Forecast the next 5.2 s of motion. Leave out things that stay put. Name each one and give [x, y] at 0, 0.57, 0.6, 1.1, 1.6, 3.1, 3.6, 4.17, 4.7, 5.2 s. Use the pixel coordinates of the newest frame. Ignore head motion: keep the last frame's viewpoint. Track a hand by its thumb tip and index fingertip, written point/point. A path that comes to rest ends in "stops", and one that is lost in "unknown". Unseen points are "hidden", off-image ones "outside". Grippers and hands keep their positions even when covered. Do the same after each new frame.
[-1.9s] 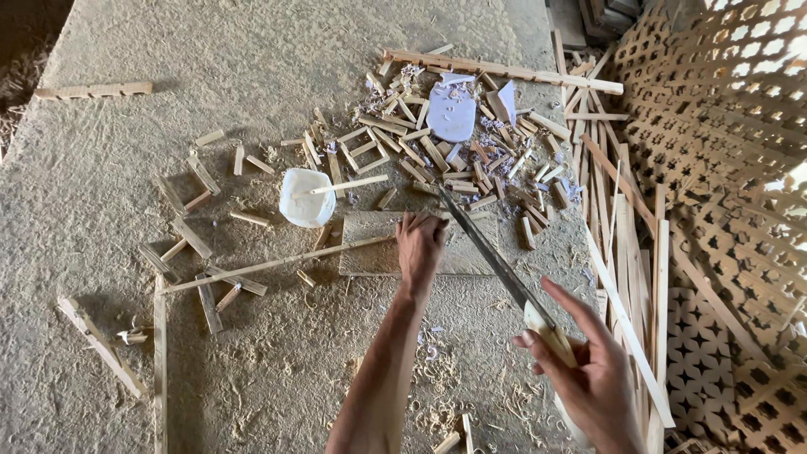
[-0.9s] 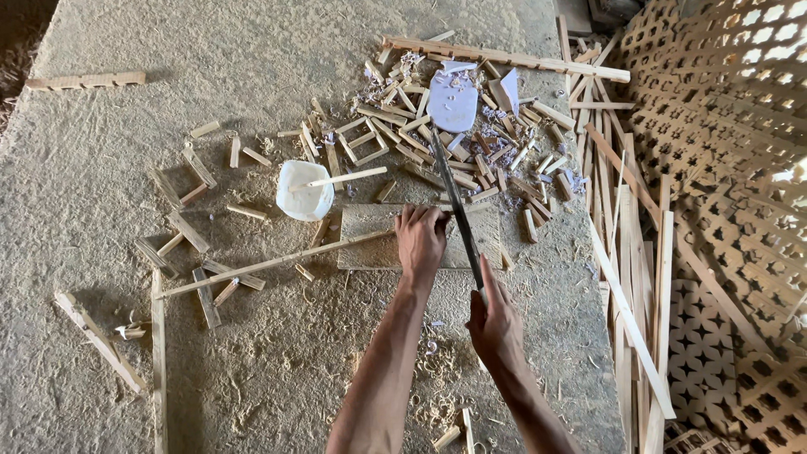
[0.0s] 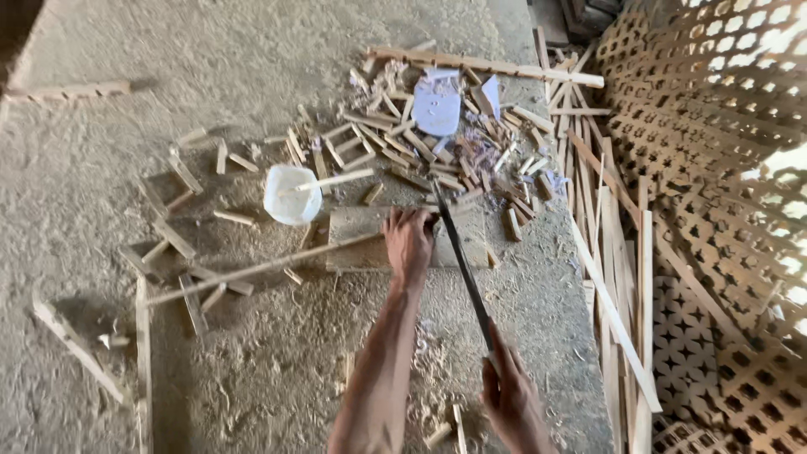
hand saw with pale handle: [473, 293] [498, 296] [497, 295] [471, 272] [455, 244] [490, 316] [529, 305] [472, 258] [456, 241] [456, 245]
left hand: [435, 217]/[431, 214] [437, 224]/[433, 231] [436, 226]/[433, 234] [440, 224]/[430, 226] [435, 229]/[430, 227] [439, 228]/[429, 218] [427, 224]/[431, 222] [432, 223]/[430, 220] [436, 226]/[432, 228] [432, 226]/[432, 227]
right hand: [486, 363]/[491, 321] [515, 351]/[528, 305] [513, 347]/[529, 301] [488, 325]/[493, 298] [470, 299]/[473, 265] [505, 396]/[512, 354] [567, 372]/[568, 318] [491, 320]/[511, 285] [467, 299]/[473, 264] [463, 303]/[466, 265]

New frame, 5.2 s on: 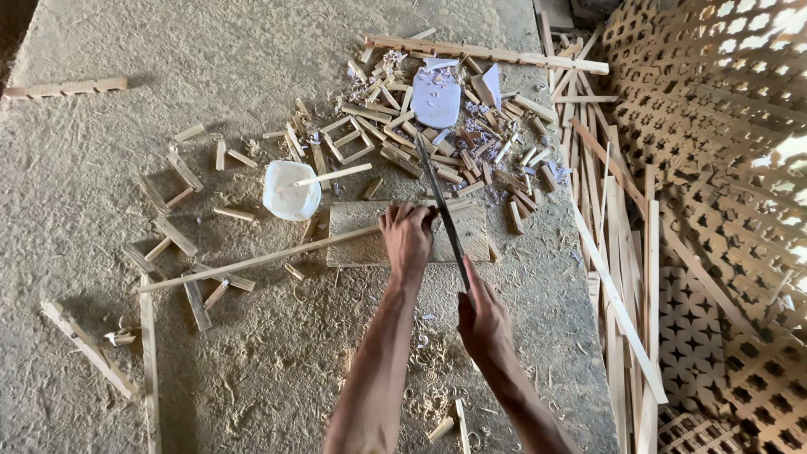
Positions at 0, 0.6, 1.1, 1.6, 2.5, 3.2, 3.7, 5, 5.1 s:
hand saw with pale handle: [453, 236] [466, 272] [490, 287] [477, 266] [456, 240] [461, 252] [479, 259] [459, 244] [458, 244]
left hand: [430, 217]/[430, 218] [433, 216]/[427, 210] [436, 212]/[427, 217] [436, 218]/[429, 219] [432, 218]/[425, 214] [439, 218]/[429, 212] [434, 219]/[430, 211] [430, 213]/[422, 203] [433, 213]/[426, 204]
right hand: [461, 295]/[464, 256] [483, 352]/[489, 313] [501, 343]/[505, 300] [490, 322]/[504, 281] [471, 295]/[477, 260] [478, 317]/[486, 279] [490, 300]/[511, 261] [477, 313]/[487, 280] [478, 315]/[487, 282]

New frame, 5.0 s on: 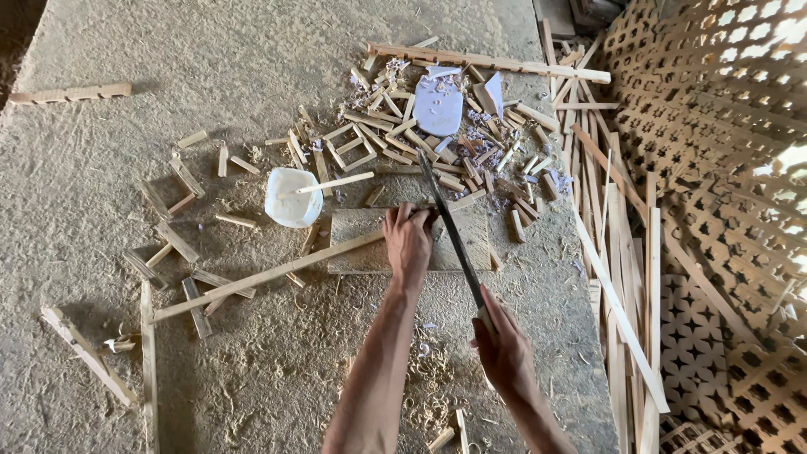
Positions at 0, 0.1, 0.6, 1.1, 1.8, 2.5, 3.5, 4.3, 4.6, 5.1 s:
hand saw with pale handle: [462, 253] [461, 253] [463, 256] [470, 261] [461, 255] [468, 260] [467, 260] [485, 279] [482, 277] [468, 260]
right hand: [479, 323]/[489, 289] [480, 325]/[489, 292] [476, 320]/[489, 288] [480, 314]/[490, 280] [478, 324]/[486, 289] [483, 316]/[491, 280] [485, 327]/[492, 294] [500, 330]/[504, 285] [495, 331]/[504, 284] [489, 323]/[498, 286]

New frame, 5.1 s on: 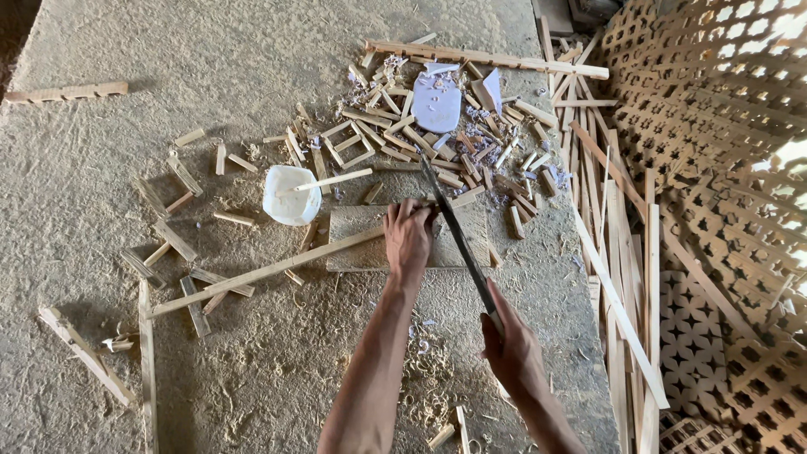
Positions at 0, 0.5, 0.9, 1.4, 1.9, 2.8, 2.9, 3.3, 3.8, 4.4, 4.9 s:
hand saw with pale handle: [467, 256] [467, 265] [463, 252] [457, 238] [473, 276] [504, 266] [496, 266] [473, 256] [468, 243] [460, 242] [459, 245]
left hand: [433, 214]/[428, 209] [438, 217]/[433, 207] [437, 219]/[433, 209] [434, 218]/[433, 218] [434, 215]/[428, 211] [434, 227]/[429, 225] [428, 220]/[426, 226] [438, 223]/[431, 211] [435, 220]/[432, 219] stops
right hand: [487, 319]/[496, 282] [485, 335]/[496, 297] [479, 313]/[489, 278] [463, 288]/[466, 251] [483, 352]/[494, 313] [530, 326]/[542, 284] [525, 325]/[543, 282] [485, 320]/[514, 284] [485, 296]/[485, 282] [474, 293]/[481, 266] [472, 304]/[470, 256]

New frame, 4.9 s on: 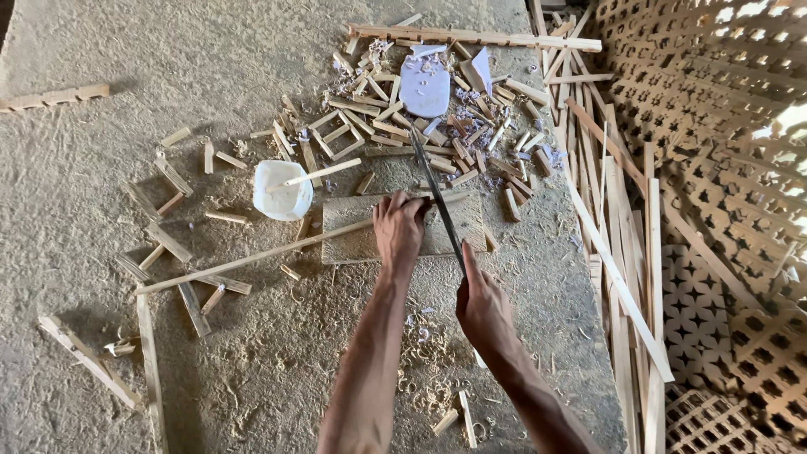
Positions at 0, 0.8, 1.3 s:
right hand: [466, 290]/[462, 242] [474, 284]/[482, 249] [472, 293]/[477, 262]

